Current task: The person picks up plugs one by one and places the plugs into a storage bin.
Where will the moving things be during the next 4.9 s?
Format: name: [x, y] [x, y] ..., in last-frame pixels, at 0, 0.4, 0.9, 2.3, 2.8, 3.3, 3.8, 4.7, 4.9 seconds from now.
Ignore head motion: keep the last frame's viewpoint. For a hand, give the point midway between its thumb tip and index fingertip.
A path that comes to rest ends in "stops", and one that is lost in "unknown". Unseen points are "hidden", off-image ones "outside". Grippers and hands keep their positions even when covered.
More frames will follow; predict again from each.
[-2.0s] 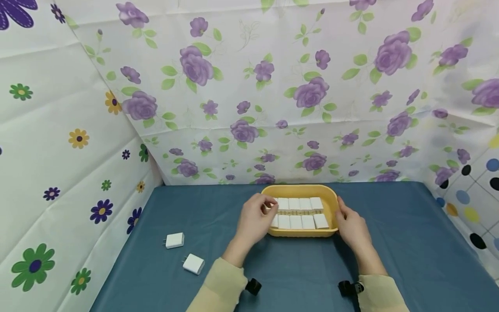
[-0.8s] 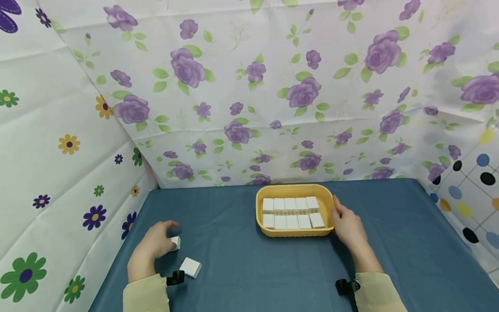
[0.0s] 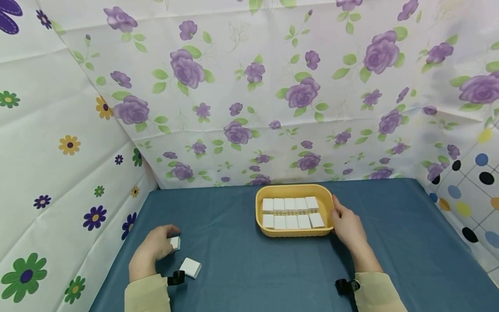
white charger plug: [175, 243] [175, 242] [175, 242] [176, 242] [175, 241] [175, 240] [176, 234] [233, 208] [246, 206]
left hand: [174, 238] [174, 240] [175, 241] [176, 241] [176, 241] [176, 239] [179, 231] [235, 204] [247, 202]

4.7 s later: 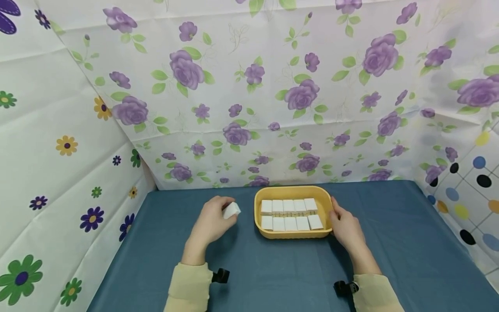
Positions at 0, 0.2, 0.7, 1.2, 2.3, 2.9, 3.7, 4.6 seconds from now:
white charger plug: [232, 210] [244, 207] [255, 205] [271, 198] [272, 199] [268, 202] stops
white charger plug: [187, 269] [187, 269] [187, 269] [187, 269] [187, 269] [187, 269] [189, 270] [211, 248]
left hand: [234, 206] [246, 204] [258, 199] [271, 194] [270, 197] [259, 195] [196, 270] [216, 246]

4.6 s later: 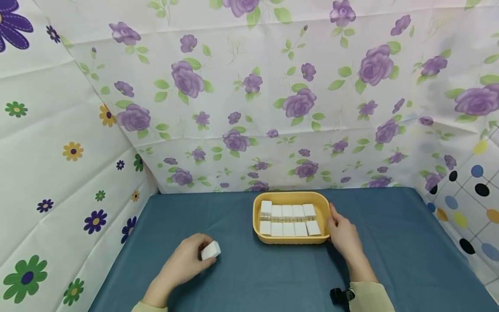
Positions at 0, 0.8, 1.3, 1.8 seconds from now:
white charger plug: [210, 251] [265, 215] [281, 205] hidden
left hand: [214, 249] [266, 212] [280, 202] [279, 205]

